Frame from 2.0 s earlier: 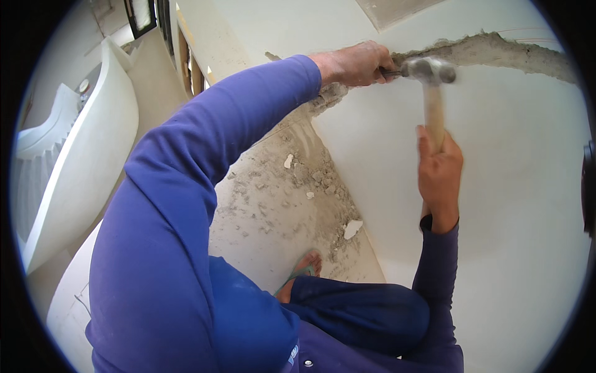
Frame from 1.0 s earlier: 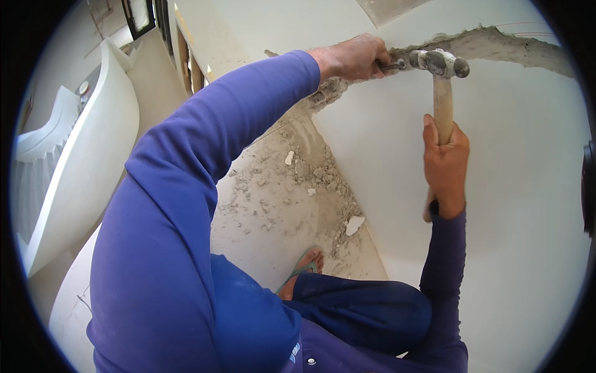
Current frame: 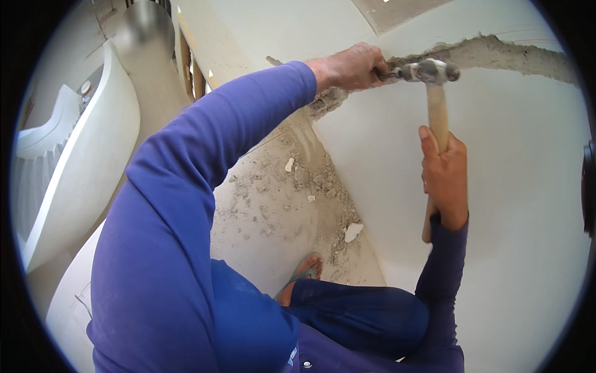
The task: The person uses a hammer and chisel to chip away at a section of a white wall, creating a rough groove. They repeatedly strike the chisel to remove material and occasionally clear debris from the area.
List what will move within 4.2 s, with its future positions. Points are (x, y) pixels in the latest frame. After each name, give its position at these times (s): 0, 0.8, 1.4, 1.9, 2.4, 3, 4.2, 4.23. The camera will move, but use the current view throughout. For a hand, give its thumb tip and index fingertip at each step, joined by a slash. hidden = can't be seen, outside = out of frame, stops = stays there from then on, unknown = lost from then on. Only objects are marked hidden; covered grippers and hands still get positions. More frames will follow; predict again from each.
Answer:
ball-peen hammer with wooden handle: (438, 114) (432, 184) (442, 175) (474, 188) (439, 167) (465, 202) (490, 225) (492, 237)
steel chisel: (382, 75) (321, 113) (359, 70) (366, 74) (363, 89) (374, 81) (380, 82) (383, 81)
left hand: (381, 77)/(384, 73) (311, 125)/(320, 124) (369, 75)/(371, 75) (375, 76)/(376, 75) (363, 87)/(377, 86) (374, 84)/(391, 82) (377, 86)/(383, 81) (378, 86)/(383, 81)
right hand: (421, 122)/(428, 143) (420, 190)/(407, 204) (436, 192)/(408, 194) (449, 212)/(436, 196) (410, 178)/(416, 178) (425, 180)/(425, 183) (456, 212)/(439, 207) (448, 200)/(433, 199)

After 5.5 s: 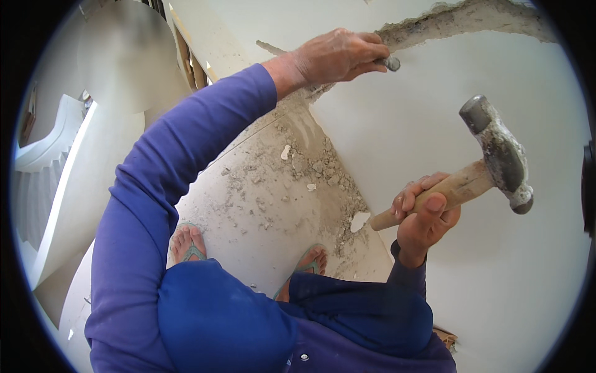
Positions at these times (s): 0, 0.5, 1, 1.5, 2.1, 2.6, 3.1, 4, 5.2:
ball-peen hammer with wooden handle: (463, 185) (452, 222) (443, 202) (421, 174) (404, 165) (429, 99) (441, 98) (503, 111) (435, 94)
steel chisel: (375, 62) (387, 84) (383, 77) (344, 40) (361, 51) (376, 59) (382, 61) (368, 56) (375, 61)
left hand: (382, 70)/(386, 56) (387, 87)/(390, 79) (373, 74)/(380, 70) (348, 44)/(360, 47) (356, 64)/(368, 59) (362, 70)/(382, 66) (358, 74)/(379, 73) (368, 60)/(370, 63) (375, 65)/(378, 65)
right hand: (440, 199)/(419, 191) (428, 205)/(423, 200) (427, 208)/(426, 196) (408, 186)/(393, 191) (399, 176)/(387, 180) (432, 120)/(443, 113) (442, 128)/(448, 116) (479, 135)/(470, 154) (429, 112)/(438, 128)

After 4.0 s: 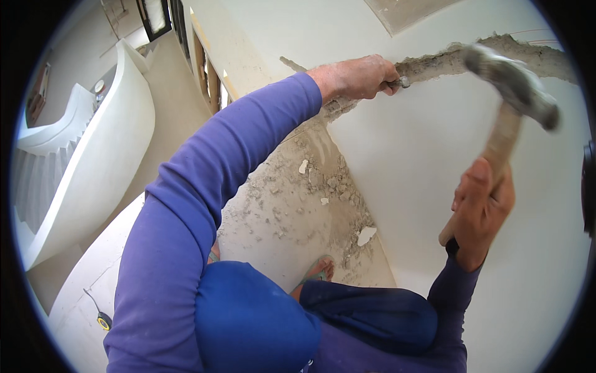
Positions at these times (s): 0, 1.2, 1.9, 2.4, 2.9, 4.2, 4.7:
ball-peen hammer with wooden handle: (501, 140) (446, 123) (576, 247) (572, 265) (570, 265) (465, 108) (470, 105)
steel chisel: (388, 82) (394, 87) (394, 81) (399, 81) (402, 81) (382, 74) (385, 75)
left hand: (388, 86)/(390, 89) (394, 91)/(396, 91) (389, 85)/(394, 87) (398, 86)/(400, 88) (400, 87)/(402, 86) (386, 87)/(389, 81) (386, 85)/(389, 79)
right hand: (481, 159)/(472, 175) (440, 138)/(447, 152) (577, 260)/(554, 213) unknown

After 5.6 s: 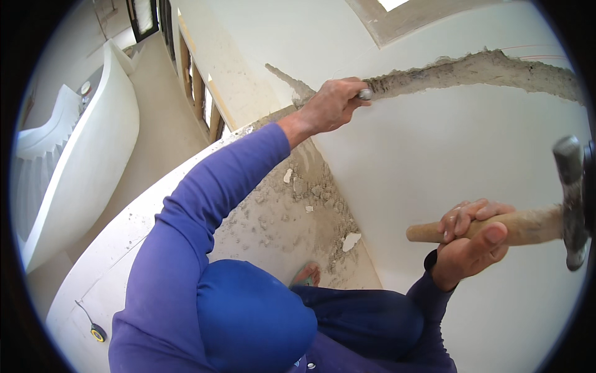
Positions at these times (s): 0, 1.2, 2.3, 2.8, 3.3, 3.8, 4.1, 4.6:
ball-peen hammer with wooden handle: (521, 228) (438, 96) (371, 88) (373, 103) (378, 76) (475, 59) (388, 96) (394, 106)
steel chisel: (354, 97) (327, 86) (337, 94) (335, 97) (333, 94) stops
left hand: (369, 100)/(365, 96) (339, 86)/(343, 91) (345, 95)/(349, 97) (341, 100)/(346, 100) (344, 98)/(348, 96) (345, 100)/(347, 99) (350, 98)/(353, 98) (344, 95)/(349, 96)
right hand: (504, 235)/(483, 210) (428, 120)/(425, 127) (384, 109)/(406, 111) (380, 121)/(403, 121) (382, 110)/(407, 115) (425, 98)/(448, 108) (399, 126)/(414, 122) (390, 123)/(407, 123)

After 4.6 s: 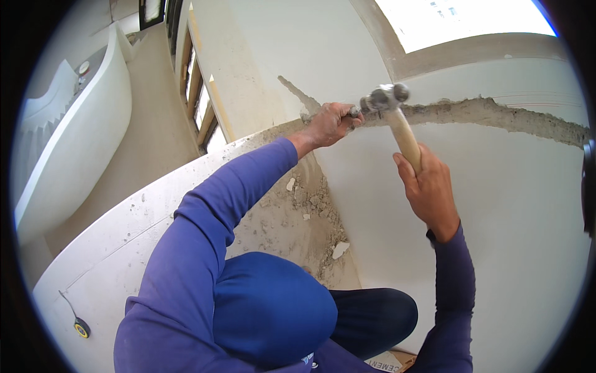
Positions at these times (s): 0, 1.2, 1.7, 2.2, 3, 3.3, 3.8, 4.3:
ball-peen hammer with wooden handle: (404, 138) (413, 161) (396, 158) (428, 148) (475, 164) (517, 196) (519, 226) (516, 244)
steel chisel: (349, 117) (362, 116) (364, 116) (376, 113) (383, 112) (383, 113) stops
left hand: (356, 120)/(360, 121) (374, 123)/(369, 117) (377, 127)/(370, 120) (386, 123)/(386, 109) (390, 124)/(388, 108) (389, 125)/(384, 112) (387, 125)/(383, 113) (383, 126)/(380, 117)
right hand: (400, 151)/(412, 153) (398, 177)/(408, 177) (387, 175)/(394, 175) (418, 166)/(418, 177) (451, 167)/(441, 173) (512, 196)/(486, 197) (525, 224)/(497, 208) (526, 248)/(500, 226)

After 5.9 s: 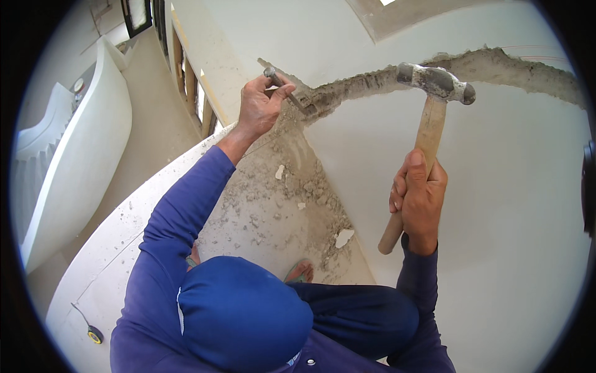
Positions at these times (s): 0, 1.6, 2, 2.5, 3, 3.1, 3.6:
ball-peen hammer with wooden handle: (429, 135) (410, 221) (356, 204) (382, 232) (385, 256) (371, 195) (375, 199)
steel chisel: (286, 90) (342, 127) (344, 128) (344, 126) (347, 125) (351, 124) (347, 122)
left hand: (291, 87)/(290, 88) (342, 132)/(350, 129) (346, 131)/(351, 127) (342, 130)/(350, 129) (345, 127)/(352, 127) stops
right hand: (415, 150)/(407, 172) (379, 219)/(387, 214) (343, 212)/(355, 208) (353, 222)/(369, 222) (357, 227)/(373, 222) (356, 203)/(368, 204) (354, 204)/(368, 208)

